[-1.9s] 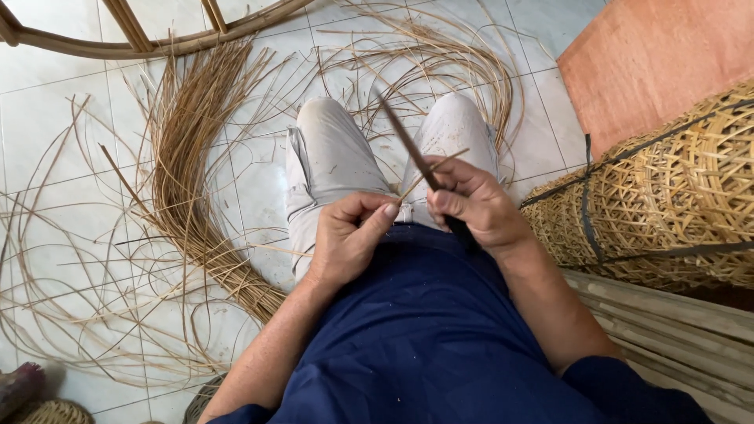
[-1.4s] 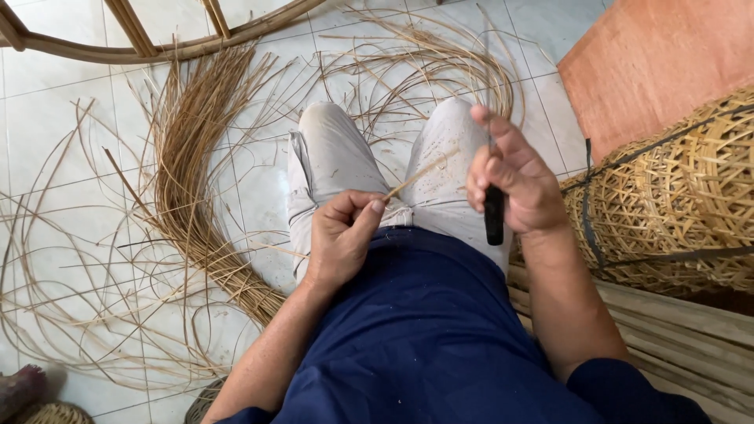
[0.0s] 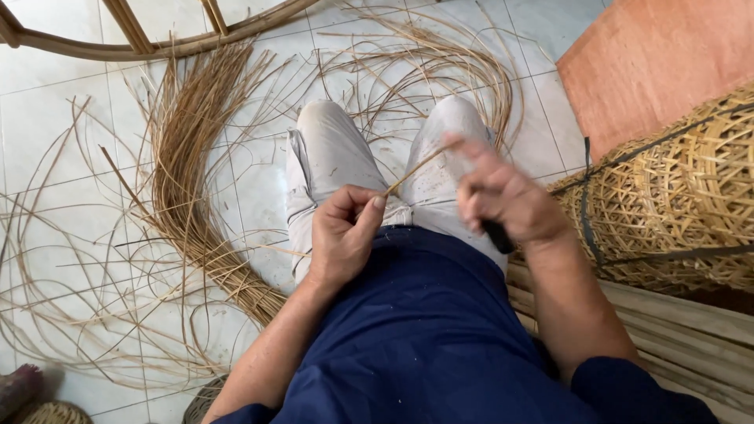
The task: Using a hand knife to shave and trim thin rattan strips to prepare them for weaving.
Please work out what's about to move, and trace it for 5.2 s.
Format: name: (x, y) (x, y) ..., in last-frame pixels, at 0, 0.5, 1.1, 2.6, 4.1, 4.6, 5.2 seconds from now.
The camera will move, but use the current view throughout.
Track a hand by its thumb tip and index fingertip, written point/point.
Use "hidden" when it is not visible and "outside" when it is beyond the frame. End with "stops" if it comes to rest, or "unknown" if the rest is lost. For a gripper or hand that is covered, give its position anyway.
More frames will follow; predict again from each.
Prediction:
black-handled knife: (471, 188) (490, 152) (473, 162) (409, 205) (404, 214) (394, 218) (437, 180)
thin rattan strip: (412, 172) (458, 152) (426, 170) (456, 124) (483, 136) (452, 160) (467, 141)
left hand: (380, 199)/(383, 200) (379, 213)/(381, 218) (386, 214)/(384, 215) (385, 207)/(388, 211) (389, 213)/(390, 217) (386, 216)/(389, 220) (383, 215)/(386, 207)
right hand: (468, 207)/(448, 143) (490, 167)/(472, 123) (468, 176)/(452, 128) (422, 229)/(398, 178) (419, 233)/(393, 193) (413, 239)/(388, 198) (446, 202)/(425, 159)

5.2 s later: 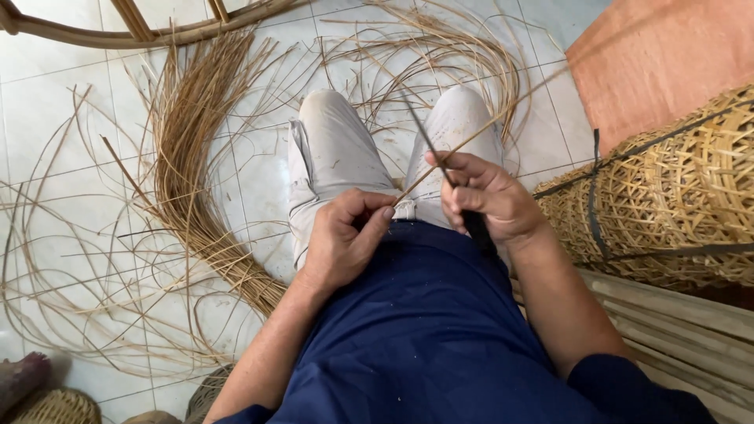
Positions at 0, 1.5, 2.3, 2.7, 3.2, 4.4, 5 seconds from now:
black-handled knife: (445, 174) (395, 196) (425, 176) (437, 164) (437, 186) (393, 201) (398, 193)
thin rattan strip: (477, 134) (434, 114) (449, 126) (457, 129) (458, 121) (440, 115) (425, 122)
right hand: (454, 197)/(433, 152) (404, 218)/(391, 169) (431, 195)/(413, 164) (441, 183)/(426, 142) (443, 202)/(423, 152) (413, 221)/(398, 166) (412, 212)/(399, 172)

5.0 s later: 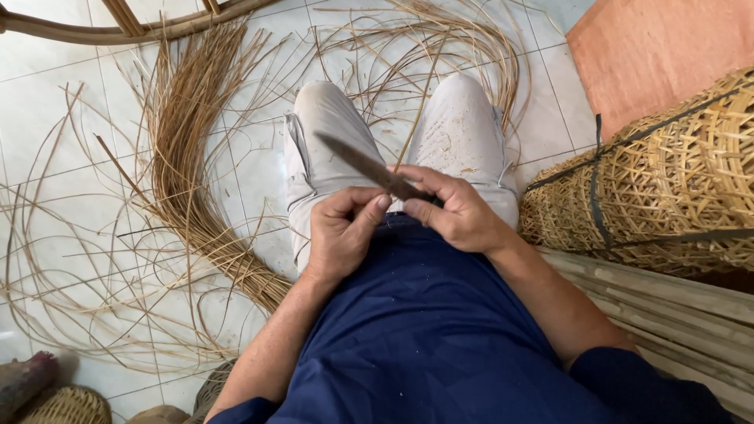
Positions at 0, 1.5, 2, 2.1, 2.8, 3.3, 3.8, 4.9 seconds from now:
black-handled knife: (395, 185) (453, 159) (422, 166) (417, 168) (379, 192) (381, 187) (414, 152) (402, 189)
thin rattan strip: (419, 112) (416, 101) (430, 145) (452, 124) (418, 105) (422, 105) (417, 130) (423, 113)
left hand: (389, 196)/(389, 196) (376, 192)/(386, 175) (392, 201)/(396, 176) (394, 201)/(396, 183) (385, 187)/(391, 209) (389, 194)/(391, 214) (386, 197)/(393, 192) (382, 194)/(389, 193)
right hand: (409, 204)/(395, 164) (418, 181)/(422, 173) (397, 186)/(401, 189) (399, 191)/(403, 195) (394, 208)/(376, 157) (395, 204)/(383, 157) (418, 171)/(409, 144) (417, 205)/(392, 161)

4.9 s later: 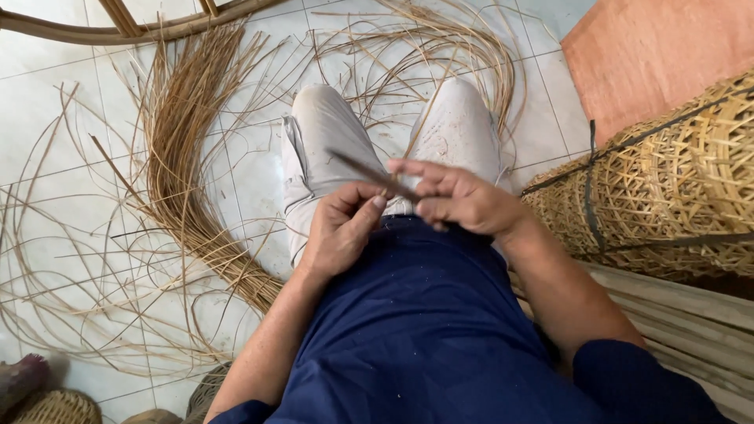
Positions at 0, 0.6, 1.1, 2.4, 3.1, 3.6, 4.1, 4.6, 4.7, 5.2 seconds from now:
black-handled knife: (403, 192) (398, 196) (388, 205) (424, 188) (444, 160) (463, 144) (453, 148) (452, 176) (415, 204) (426, 199)
thin rattan strip: (424, 118) (459, 118) (457, 119) (429, 119) (421, 145) (433, 125) (459, 116) (417, 149) (425, 130) (442, 108)
left hand: (382, 197)/(389, 196) (391, 200)/(397, 204) (384, 195)/(387, 209) (382, 200)/(387, 203) (377, 202)/(383, 208) (377, 202)/(383, 207) (381, 204)/(384, 211) (384, 201)/(385, 211) (382, 197)/(384, 210) (390, 199)/(389, 204)
right hand: (417, 208)/(393, 165) (411, 212)/(392, 177) (404, 221)/(382, 181) (423, 196)/(399, 155) (443, 165)/(425, 125) (460, 146)/(446, 103) (457, 159)/(437, 127) (456, 179)/(431, 142) (428, 218)/(402, 188) (427, 203)/(401, 165)

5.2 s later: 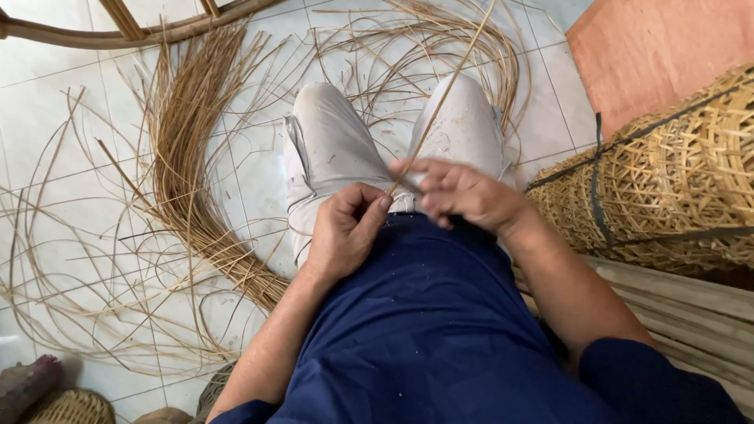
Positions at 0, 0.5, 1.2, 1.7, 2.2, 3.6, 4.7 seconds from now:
black-handled knife: (424, 198) (399, 200) (430, 164) (458, 157) (441, 175) (381, 197) (378, 190)
thin rattan strip: (438, 106) (440, 131) (447, 125) (458, 109) (444, 110) (421, 120) (388, 156)
right hand: (425, 201)/(398, 164) (413, 214)/(386, 181) (434, 175)/(414, 146) (451, 158)/(434, 116) (438, 173)/(418, 136) (396, 215)/(383, 159) (390, 207)/(378, 179)

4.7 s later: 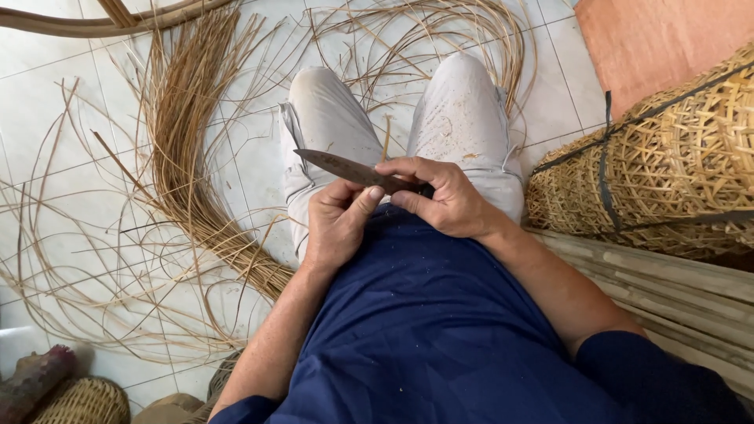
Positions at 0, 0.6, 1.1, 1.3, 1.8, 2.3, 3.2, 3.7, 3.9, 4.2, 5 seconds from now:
black-handled knife: (377, 178) (389, 181) (482, 113) (486, 132) (463, 141) (485, 125) (432, 162) (442, 176) (452, 164) (449, 130) (452, 146)
thin rattan strip: (386, 141) (402, 143) (421, 118) (412, 110) (448, 98) (429, 119) (440, 124) (443, 123) (436, 116) (442, 117) (429, 116)
left hand: (383, 184)/(381, 187) (382, 180)/(391, 172) (368, 189)/(379, 168) (367, 183)/(377, 162) (375, 187)/(385, 175) (380, 189)/(389, 180) (389, 194)/(391, 193) (387, 195)/(389, 198) (387, 191)/(389, 190) (387, 194)/(388, 194) (378, 193)/(380, 197)
right hand: (390, 195)/(376, 166) (404, 197)/(388, 170) (483, 105)/(473, 80) (485, 128)/(472, 109) (456, 143)/(433, 103) (478, 119)/(457, 82) (437, 171)/(417, 141) (437, 171)/(423, 149) (440, 159)/(421, 132) (451, 142)/(436, 105) (442, 151)/(427, 122)

